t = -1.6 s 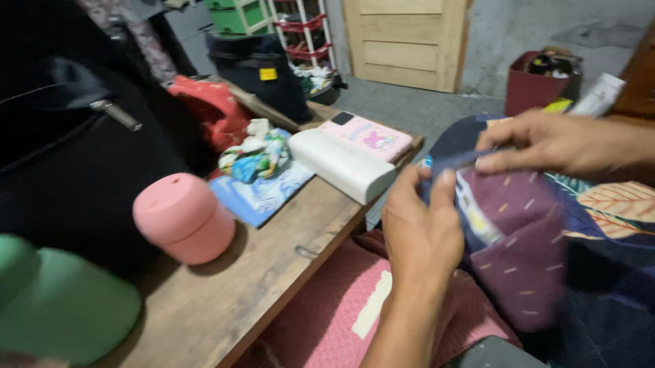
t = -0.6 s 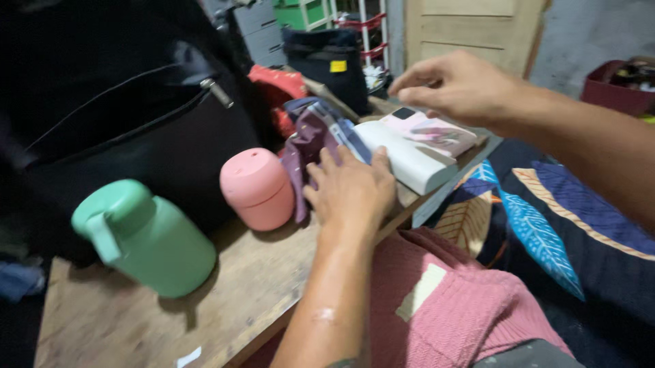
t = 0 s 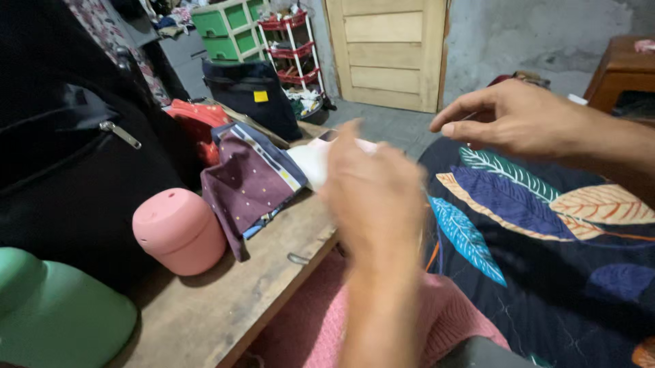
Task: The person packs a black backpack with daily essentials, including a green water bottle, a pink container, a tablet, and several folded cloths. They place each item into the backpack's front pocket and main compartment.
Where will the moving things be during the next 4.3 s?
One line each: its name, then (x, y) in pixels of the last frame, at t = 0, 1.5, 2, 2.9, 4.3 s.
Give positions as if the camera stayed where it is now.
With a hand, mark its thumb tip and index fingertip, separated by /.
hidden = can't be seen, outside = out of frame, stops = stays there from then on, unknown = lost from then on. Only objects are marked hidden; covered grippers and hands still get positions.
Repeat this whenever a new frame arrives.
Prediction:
maroon patterned handkerchief: (251, 184) (251, 184) (251, 184) (251, 184) (206, 181)
white tablet: hidden outside (498, 113) (418, 104) (360, 140)
folded blue patterned cloth: (256, 225) (256, 225) (256, 225) (256, 225) (260, 178)
left hand: (380, 150)/(354, 128) outside (450, 104)/(452, 116) (386, 165)/(355, 139) (290, 193)/(272, 181)
right hand: (446, 135)/(437, 133) outside (564, 91)/(532, 118) (450, 75)/(441, 90) (390, 116)/(377, 123)

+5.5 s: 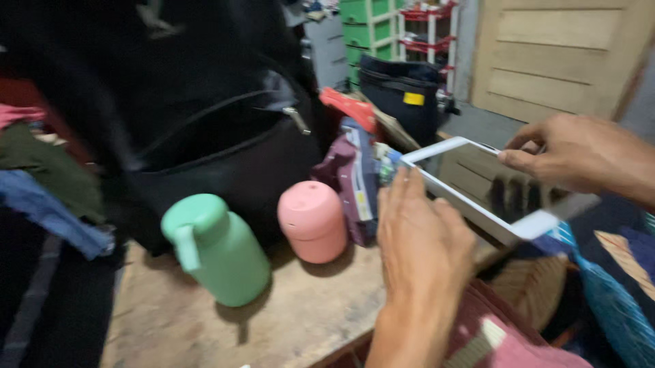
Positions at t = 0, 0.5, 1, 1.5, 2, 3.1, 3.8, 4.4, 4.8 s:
white tablet: (491, 186) (412, 189) stops
pink container: (313, 222) (313, 222) (313, 222) (313, 222) (313, 222) (301, 214) (229, 143) hidden hidden
left hand: (439, 196)/(412, 165) (191, 136)/(229, 124) (254, 103)/(240, 100) (221, 112)/(195, 117) (143, 176)/(142, 150) (177, 180)/(176, 171) (183, 199)/(180, 177) (181, 199)/(182, 180) (187, 197)/(184, 183)
right hand: (500, 160)/(511, 153) (329, 107)/(325, 126) (332, 100)/(326, 122) (280, 103)/(277, 117) (232, 158)/(228, 131) (290, 225)/(286, 175) (220, 148)/(218, 103) (228, 184)/(238, 178) (236, 184)/(232, 187)

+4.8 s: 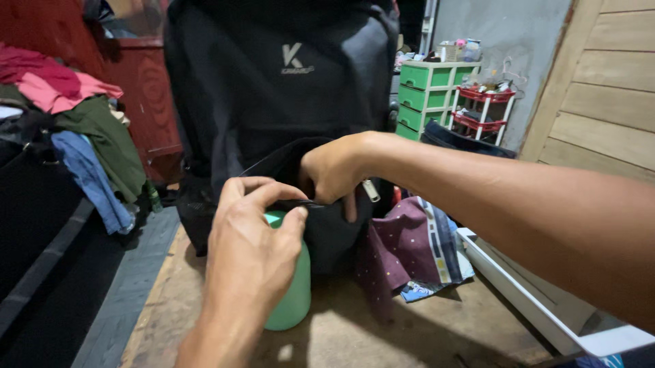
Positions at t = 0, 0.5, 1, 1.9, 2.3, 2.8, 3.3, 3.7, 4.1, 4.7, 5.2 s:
green water bottle: (292, 281) (292, 281) (286, 262) (341, 152) (343, 156) (347, 163) (351, 168) (354, 166) (358, 162) stops
left hand: (300, 212)/(297, 199) (320, 224)/(303, 201) (316, 283)/(261, 231) (370, 180)/(305, 107) (362, 179)/(312, 116) (354, 194)/(324, 133) (308, 188)/(303, 163) (316, 206)/(309, 207) (315, 203)/(310, 201) (317, 198)/(309, 202) (312, 200)/(306, 204)
right hand: (325, 209)/(315, 209) (330, 212)/(319, 214) (376, 205)/(344, 194) (378, 208)/(379, 203) (384, 165)/(398, 200) (357, 155)/(367, 152) (346, 195)/(318, 140) (355, 184)/(336, 138) (356, 170)/(351, 124) (352, 165)/(351, 116) (350, 171)/(347, 121)

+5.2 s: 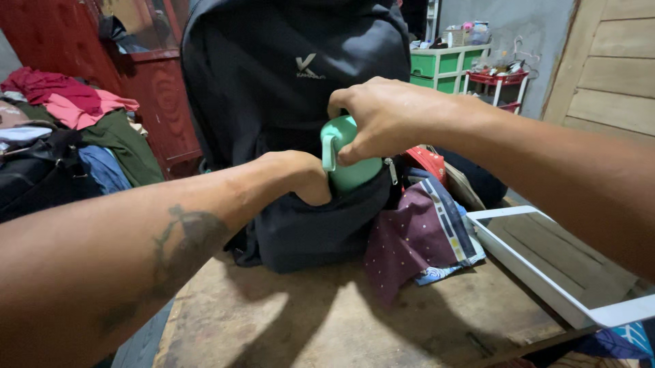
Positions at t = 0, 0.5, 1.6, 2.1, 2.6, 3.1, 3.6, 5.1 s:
maroon patterned handkerchief: (420, 235) (420, 235) (420, 235) (420, 235) (420, 235) (429, 236) (398, 254) (332, 288)
green water bottle: (351, 155) (350, 158) (341, 171) (344, 172) (325, 142) stops
black backpack: (297, 123) (297, 123) (297, 123) (297, 123) (297, 123) (297, 123) (297, 123) (290, 137)
left hand: (316, 196)/(311, 200) (315, 199)/(308, 199) (309, 156)/(296, 158) (319, 164)/(306, 158) (326, 184)/(306, 177) (341, 211)/(330, 215) (315, 220)/(369, 240) (238, 191)/(220, 188)
right hand: (345, 165)/(340, 118) (341, 164)/(354, 129) (351, 182)/(341, 158) (369, 170)/(358, 163) (424, 178)/(441, 143) (437, 198)/(438, 205) (445, 209)/(410, 205) (333, 249)/(351, 232)

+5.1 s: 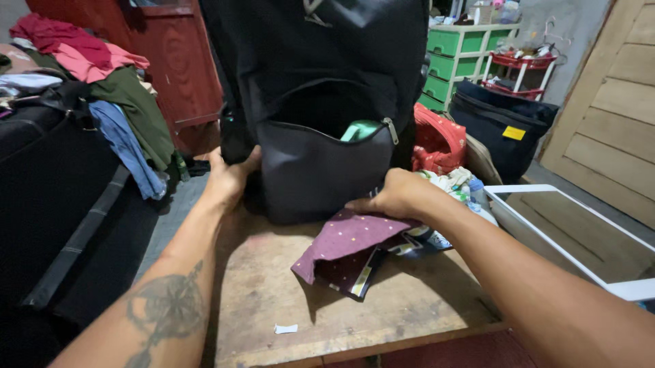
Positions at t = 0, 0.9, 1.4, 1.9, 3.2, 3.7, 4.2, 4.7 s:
maroon patterned handkerchief: (353, 243) (348, 192) (351, 194) (379, 197) (333, 182) (358, 239) (394, 190) (307, 196)
black backpack: (319, 92) (310, 90) (314, 83) (325, 76) stops
left hand: (259, 148)/(241, 144) (260, 139)/(236, 136) (263, 136)/(239, 135) (255, 131)/(240, 128) (266, 137)/(268, 144) (382, 126)/(367, 160) (356, 84)/(352, 88) (267, 159)/(261, 166)
right hand: (352, 211)/(370, 197) (341, 168)/(356, 165) (346, 170)/(357, 165) (390, 145)/(385, 147) (404, 159)/(405, 150) (382, 159)/(371, 147) (420, 107)/(421, 97) (419, 136)/(419, 136)

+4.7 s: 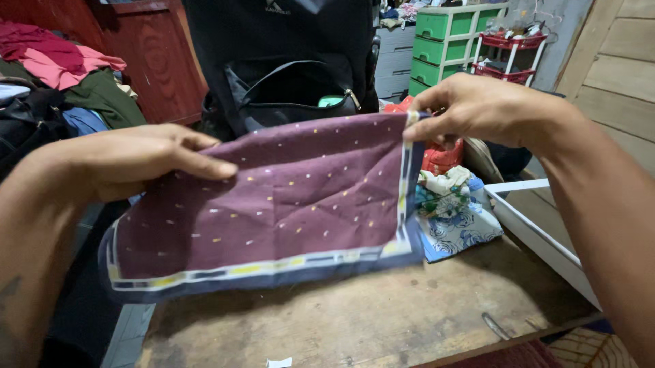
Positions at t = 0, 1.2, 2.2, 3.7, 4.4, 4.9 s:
maroon patterned handkerchief: (281, 210) (346, 172) (263, 202) (271, 189) (314, 184) (273, 62)
left hand: (234, 170)/(232, 177) (282, 102)/(294, 116) (118, 209)/(128, 197) (89, 152)/(84, 158) (173, 142)/(181, 154) (14, 40)/(48, 51)
right hand: (402, 133)/(404, 132) (373, 36)/(355, 74) (403, 253)/(368, 236) (435, 126)/(428, 127) (418, 93)/(424, 110) outside/(507, 1)

